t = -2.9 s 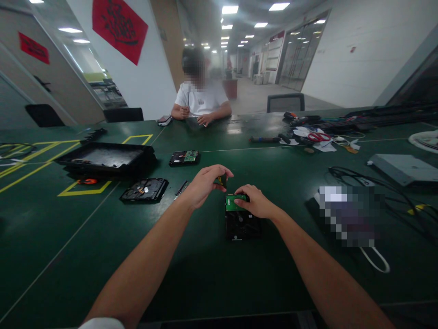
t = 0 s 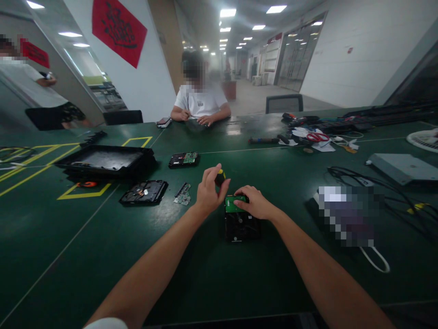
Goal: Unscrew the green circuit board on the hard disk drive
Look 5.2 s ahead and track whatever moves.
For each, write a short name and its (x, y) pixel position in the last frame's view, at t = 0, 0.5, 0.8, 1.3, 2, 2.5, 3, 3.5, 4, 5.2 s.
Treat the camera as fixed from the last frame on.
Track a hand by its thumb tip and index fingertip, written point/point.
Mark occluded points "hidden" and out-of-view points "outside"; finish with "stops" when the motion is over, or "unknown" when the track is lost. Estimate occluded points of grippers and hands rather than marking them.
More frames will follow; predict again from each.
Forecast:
left hand: (227, 182)/(222, 165) (231, 184)/(220, 169) (227, 184)/(214, 167) (225, 187)/(213, 167) (225, 184)/(209, 164) (226, 184)/(211, 165) (223, 183)/(212, 164) (224, 181)/(218, 171) (230, 181)/(219, 170) (226, 170)/(227, 172)

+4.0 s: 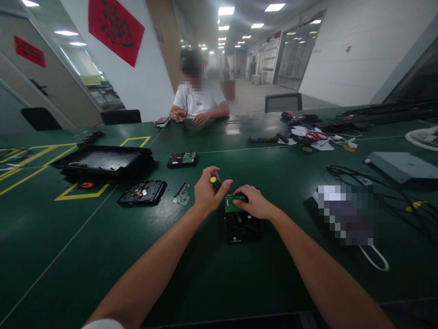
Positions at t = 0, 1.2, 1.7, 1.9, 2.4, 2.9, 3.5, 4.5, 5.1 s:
black and yellow screwdriver: (216, 185) (220, 175) (225, 183) (224, 186) (222, 185) (222, 184) (221, 183) (217, 181) (219, 185)
left hand: (229, 180)/(218, 169) (224, 170)/(225, 171) (230, 174)/(233, 178) (233, 176)/(233, 181) (228, 172)/(224, 176) (227, 171)/(225, 179) (226, 170)/(229, 177) (219, 170)/(224, 177) (222, 173)/(227, 184)

